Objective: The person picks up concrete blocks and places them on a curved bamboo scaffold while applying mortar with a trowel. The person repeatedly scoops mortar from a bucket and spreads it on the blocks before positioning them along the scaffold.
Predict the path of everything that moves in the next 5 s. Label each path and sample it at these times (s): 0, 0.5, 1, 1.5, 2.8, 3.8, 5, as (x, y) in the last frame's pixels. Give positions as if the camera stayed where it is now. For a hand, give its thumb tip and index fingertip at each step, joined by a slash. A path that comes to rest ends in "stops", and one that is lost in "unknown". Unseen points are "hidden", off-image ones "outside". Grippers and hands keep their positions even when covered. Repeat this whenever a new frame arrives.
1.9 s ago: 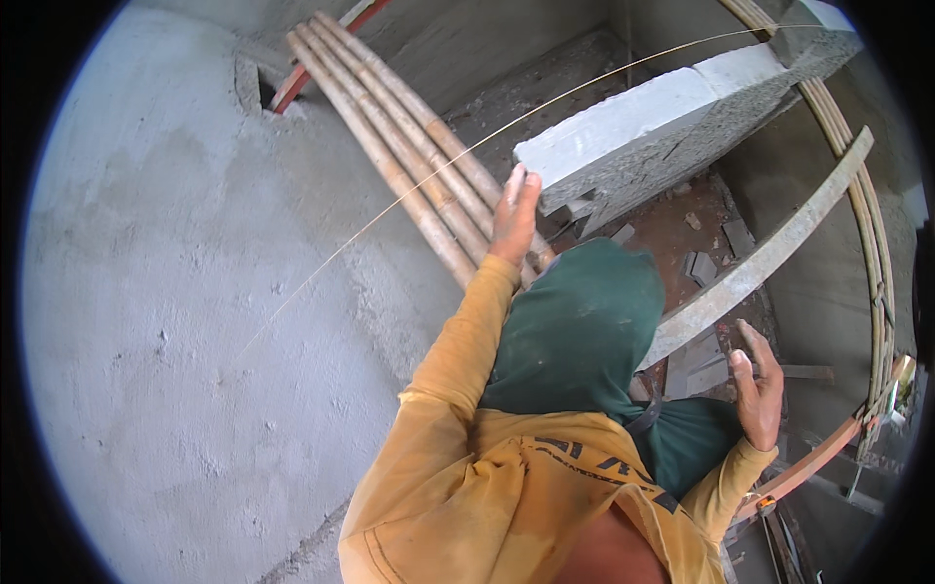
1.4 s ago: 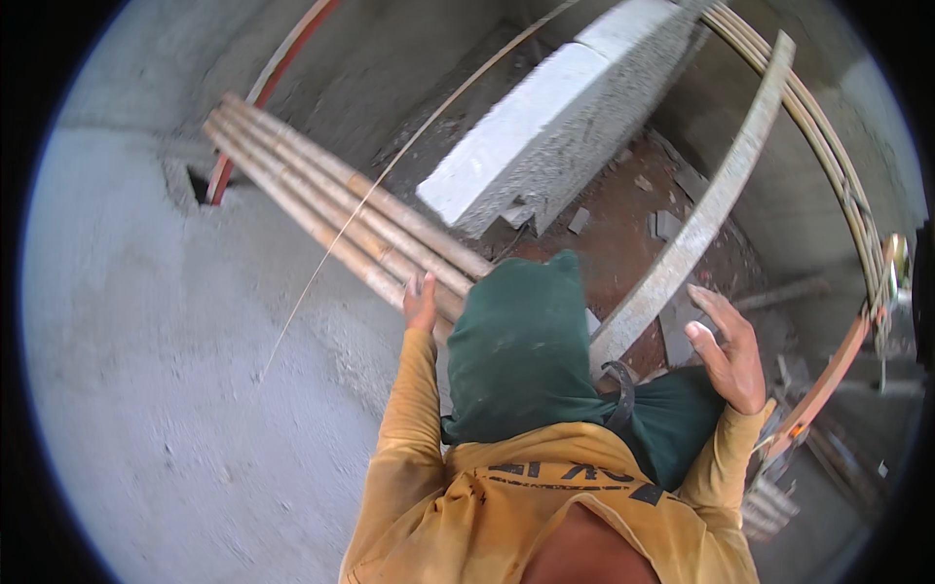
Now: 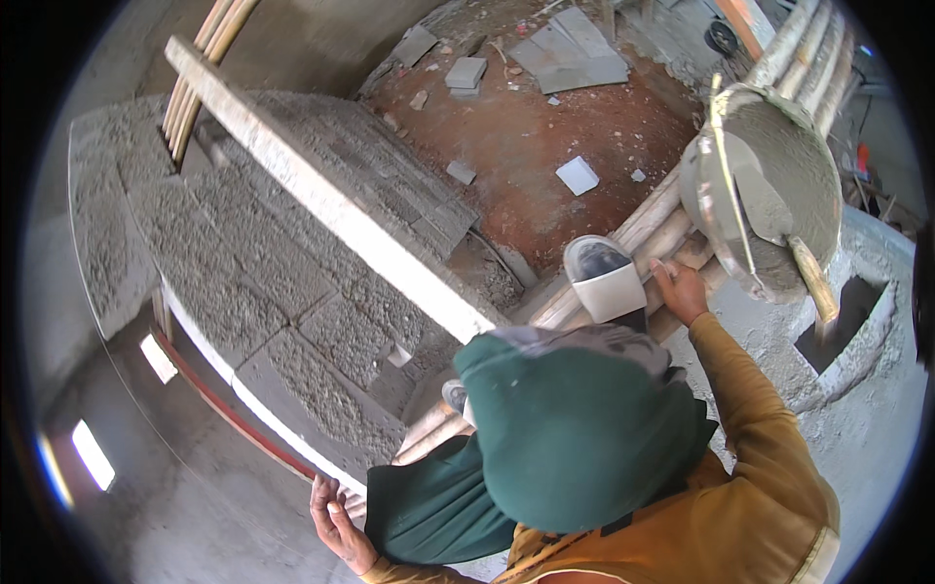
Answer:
left hand: (327, 504)/(323, 484) (330, 481)/(317, 467) (329, 474)/(316, 460) (326, 468)/(313, 454) (321, 466)/(307, 451) (359, 496)/(340, 484) (351, 408)/(330, 397)
right hand: (654, 264)/(662, 277) (651, 265)/(657, 275) (651, 264)/(655, 268) (651, 263)/(655, 268) (648, 270)/(653, 269) (508, 294)/(498, 296) (538, 278)/(532, 262)

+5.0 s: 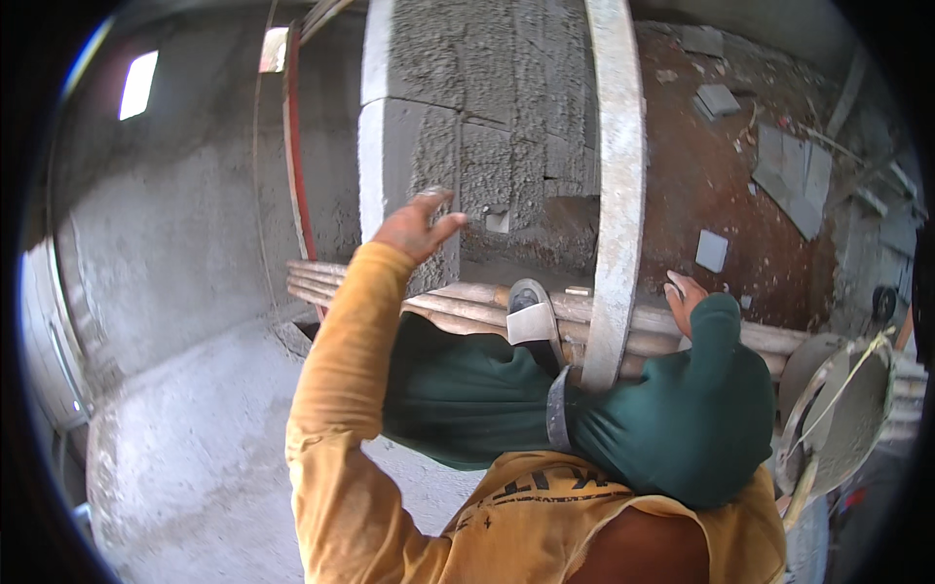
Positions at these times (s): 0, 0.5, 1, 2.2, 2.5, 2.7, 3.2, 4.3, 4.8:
left hand: (459, 222)/(442, 197) (360, 306)/(384, 301) (386, 306)/(413, 284) (456, 458)/(453, 467) (448, 440)/(444, 452) (430, 388)/(417, 392) (405, 268)/(375, 258) (390, 281)/(381, 279) (395, 291)/(409, 270)
right hand: (670, 288)/(674, 273) (690, 276)/(692, 267) (709, 67)/(702, 53) (441, 268)/(450, 235) (431, 280)/(437, 237) (430, 293)/(442, 247) (423, 322)/(437, 268) (439, 313)/(448, 264) (450, 298)/(453, 252)

